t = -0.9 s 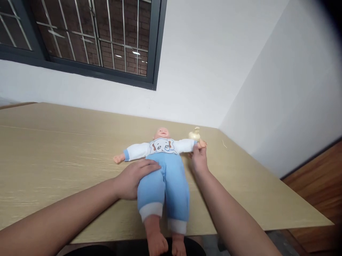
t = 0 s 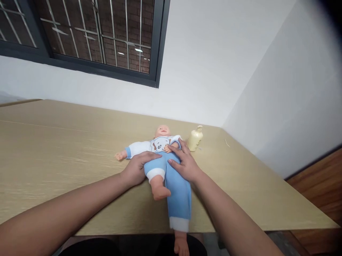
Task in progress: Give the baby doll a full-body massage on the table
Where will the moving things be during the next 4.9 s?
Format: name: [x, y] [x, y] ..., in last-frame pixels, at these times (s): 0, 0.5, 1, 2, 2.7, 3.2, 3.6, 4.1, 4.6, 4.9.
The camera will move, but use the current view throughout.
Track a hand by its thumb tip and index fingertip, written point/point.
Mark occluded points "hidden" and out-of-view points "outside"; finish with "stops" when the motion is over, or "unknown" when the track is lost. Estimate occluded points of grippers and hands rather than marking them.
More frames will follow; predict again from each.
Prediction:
left hand: [157, 168]/[162, 157] [152, 178]/[160, 157] [150, 174]/[156, 150] [150, 183]/[163, 161] [155, 167]/[161, 160] [151, 179]/[162, 159] [152, 175]/[161, 154] [156, 168]/[161, 156] [152, 184]/[163, 162] [153, 172]/[161, 156]
right hand: [169, 161]/[169, 147] [199, 142]/[199, 139] [194, 144]/[198, 137] [199, 147]/[199, 146] [172, 159]/[168, 146] [199, 146]/[200, 142] [197, 143]/[198, 138] [169, 160]/[170, 145] [199, 144]/[199, 144] [197, 143]/[199, 141]

